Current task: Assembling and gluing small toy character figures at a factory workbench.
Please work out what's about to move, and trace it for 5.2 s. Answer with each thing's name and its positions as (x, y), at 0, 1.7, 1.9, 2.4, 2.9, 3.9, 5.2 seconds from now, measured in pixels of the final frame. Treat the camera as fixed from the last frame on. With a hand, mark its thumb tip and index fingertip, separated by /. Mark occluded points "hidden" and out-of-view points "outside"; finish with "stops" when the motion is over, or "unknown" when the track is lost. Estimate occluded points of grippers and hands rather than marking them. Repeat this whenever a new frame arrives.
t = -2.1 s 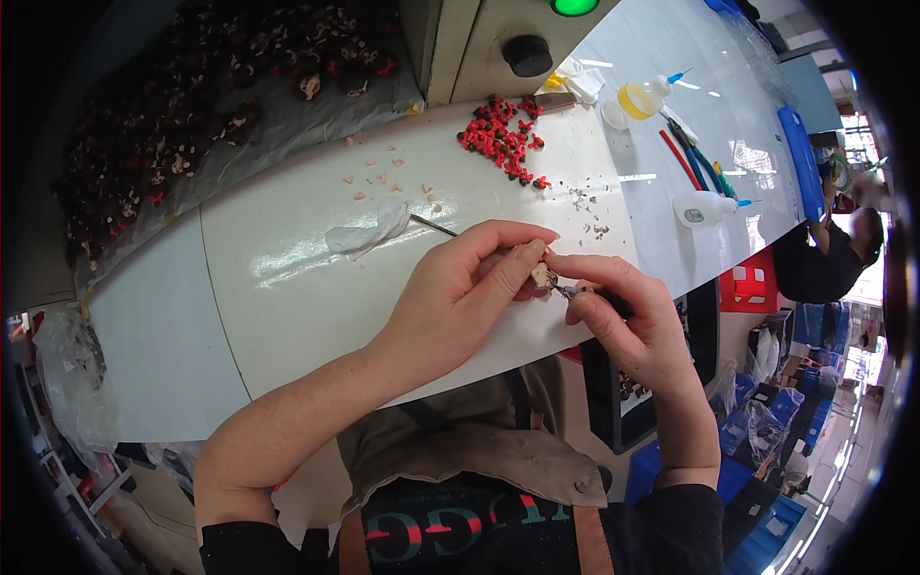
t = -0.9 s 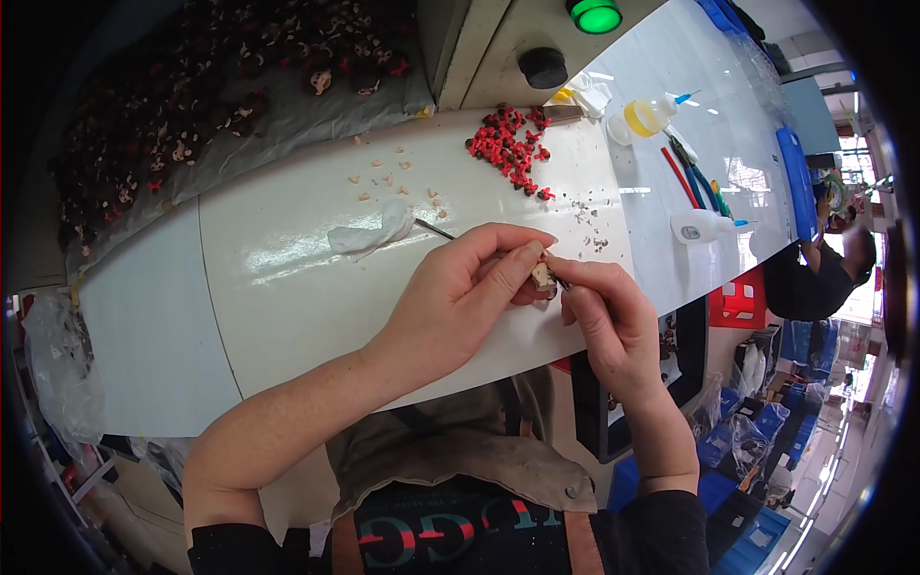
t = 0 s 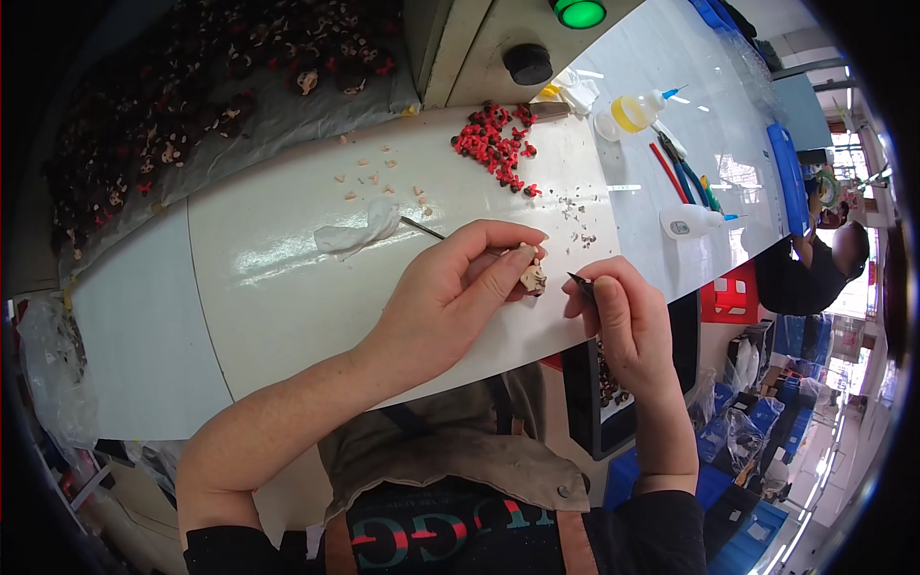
dark-handled trimming knife: (585, 287) (580, 283) (584, 282) (569, 283) (566, 285) (559, 286) (553, 284)
right hand: (595, 279)/(575, 289) (553, 308)/(572, 297) (549, 304)/(578, 285) (534, 305)/(566, 279) (531, 306)/(567, 277) (533, 305)/(555, 282) (532, 297)/(535, 305)

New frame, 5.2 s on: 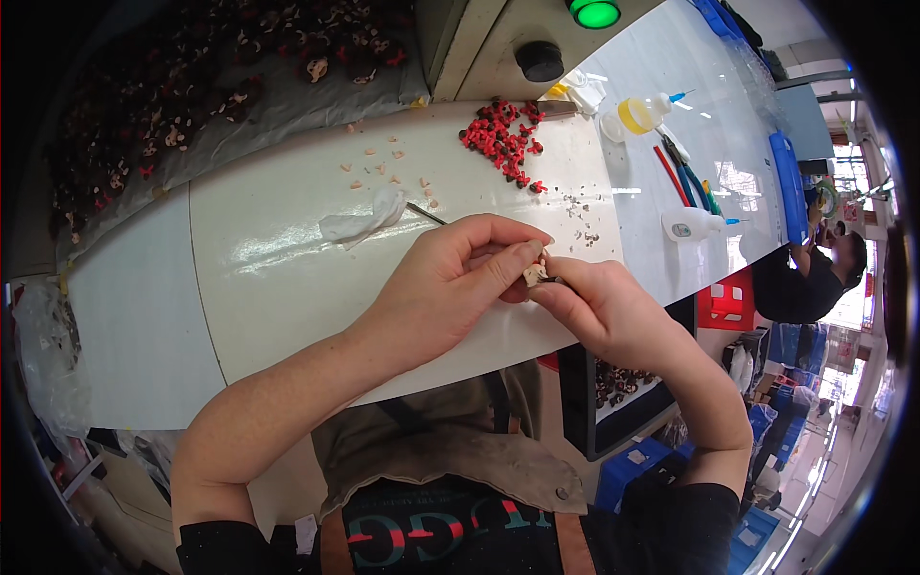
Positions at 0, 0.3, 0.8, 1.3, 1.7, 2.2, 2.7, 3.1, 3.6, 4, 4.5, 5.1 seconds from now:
dark-handled trimming knife: (559, 280) (576, 277) (605, 271) (579, 295) (573, 294) (591, 270) (574, 292) (582, 311) (597, 270) (571, 282) (563, 287) (559, 288)
left hand: (529, 251)/(546, 245) (530, 244)/(545, 239) (529, 236)/(552, 237) (525, 238)/(546, 239) (522, 239)/(540, 240) (518, 232)/(541, 233) (522, 233)/(545, 237) (516, 226)/(538, 234) (521, 237)/(550, 234) (526, 245)/(552, 241) (535, 259)/(551, 252) (533, 258)/(547, 254)
right hand: (538, 293)/(540, 301) (573, 294)/(587, 328) (608, 272)/(586, 249) (564, 300)/(556, 259) (554, 302)/(546, 266) (580, 280)/(582, 239) (555, 297)/(550, 260) (552, 284)/(541, 261) (616, 262)/(591, 262) (540, 292)/(555, 278) (535, 299)/(567, 286) (530, 303)/(556, 293)

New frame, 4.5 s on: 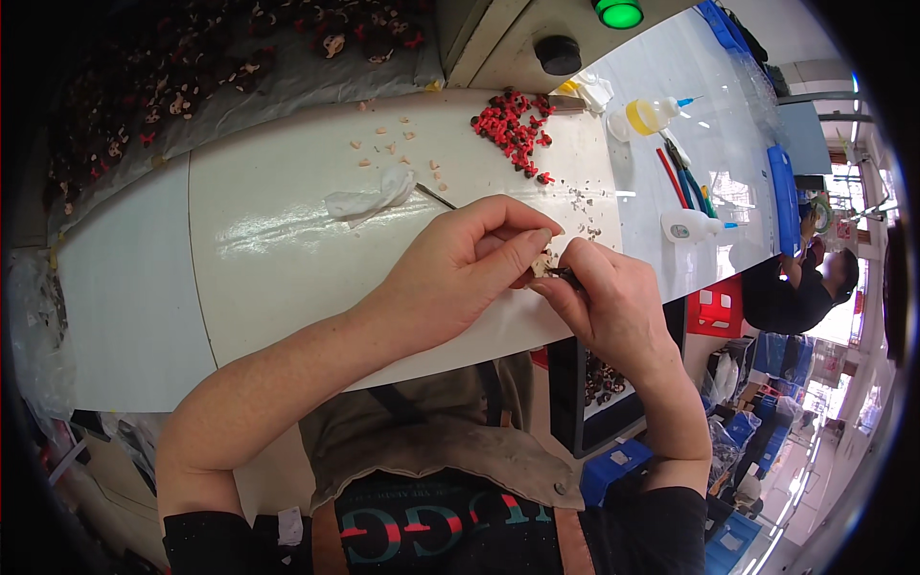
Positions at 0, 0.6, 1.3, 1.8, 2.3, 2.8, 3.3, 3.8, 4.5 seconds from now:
small beige and brown toy figure: (543, 262) (543, 263) (542, 265) (543, 261) (551, 251) (551, 242) (551, 235) (563, 265) (567, 268)
dark-handled trimming knife: (568, 275) (563, 276) (564, 279) (571, 276) (580, 271) (578, 263) (619, 230) (632, 242) (617, 297)
left hand: (545, 243)/(559, 238) (543, 241)/(555, 240) (541, 234)/(554, 246) (543, 234)/(557, 237) (548, 244)/(563, 224) (545, 239)/(555, 217) (535, 220)/(558, 202) (558, 247)/(574, 227) (557, 250)/(571, 233)
right hand: (539, 285)/(571, 274) (534, 289)/(560, 280) (521, 294)/(556, 274) (531, 293)/(570, 279) (550, 276)/(567, 268) (552, 267)/(567, 264) (595, 230)/(602, 230) (626, 252)/(623, 246) (605, 299)/(592, 264)

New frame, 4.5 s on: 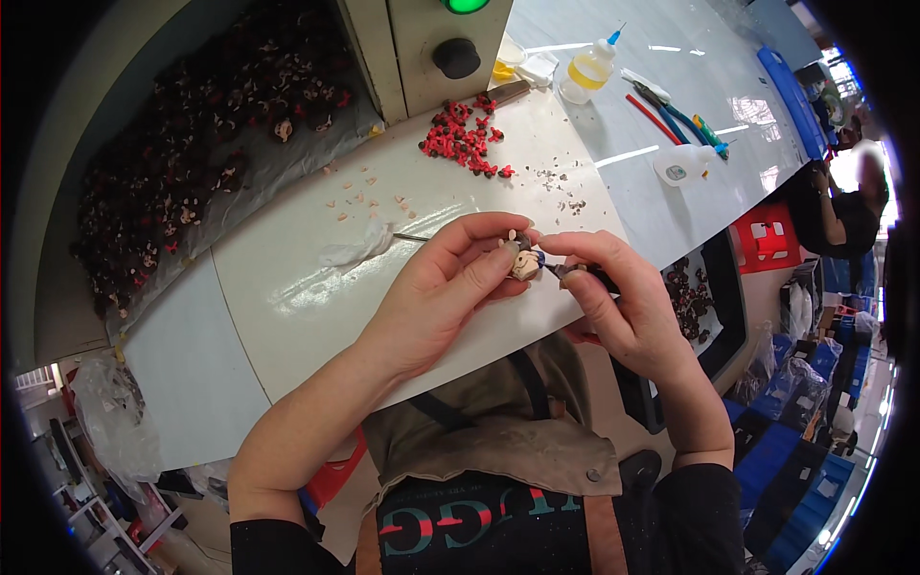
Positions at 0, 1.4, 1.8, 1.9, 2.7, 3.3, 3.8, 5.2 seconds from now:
dark-handled trimming knife: (585, 272) (580, 273) (554, 274) (546, 269) (574, 270) (568, 271) stops
left hand: (501, 247)/(523, 223) (500, 246)/(523, 225) (501, 246)/(520, 227) (499, 243)/(518, 223) (513, 254)/(528, 232) (513, 263)/(527, 234) (516, 263)/(524, 237) (509, 254)/(526, 234)
right hand: (574, 277)/(548, 247) (566, 276)/(541, 244) (562, 276)/(538, 246) (562, 267)/(541, 241) (541, 283)/(558, 277) (538, 282)/(556, 280) (536, 282)/(557, 284) (530, 284)/(549, 270)

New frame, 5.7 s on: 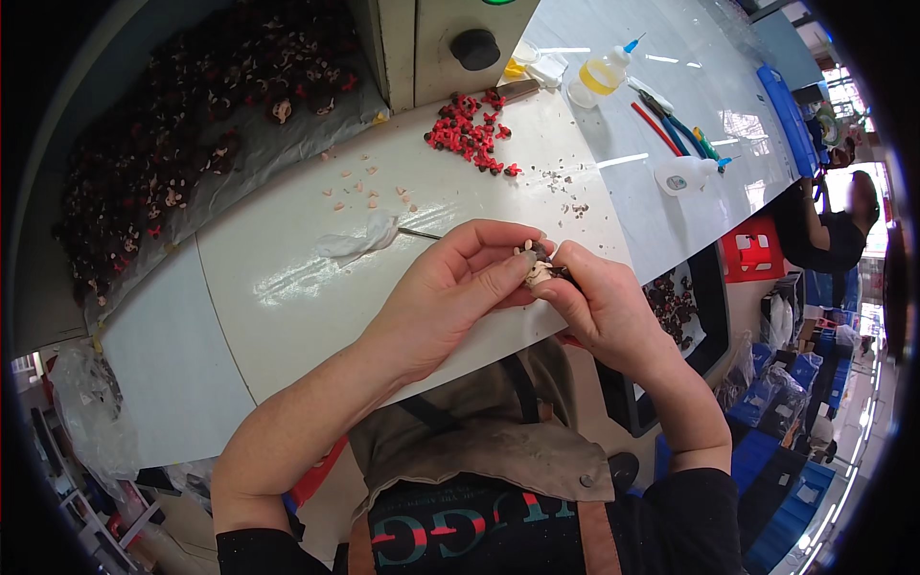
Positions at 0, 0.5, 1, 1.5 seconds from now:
small beige and brown toy figure: (536, 267) (539, 265) (533, 256) (511, 225)
left hand: (518, 255)/(535, 239) (523, 257)/(532, 236) (513, 247)/(524, 227) (485, 216)/(504, 190)
right hand: (536, 286)/(550, 273) (533, 294)/(567, 277) (534, 288)/(570, 272) (553, 315)/(560, 296)

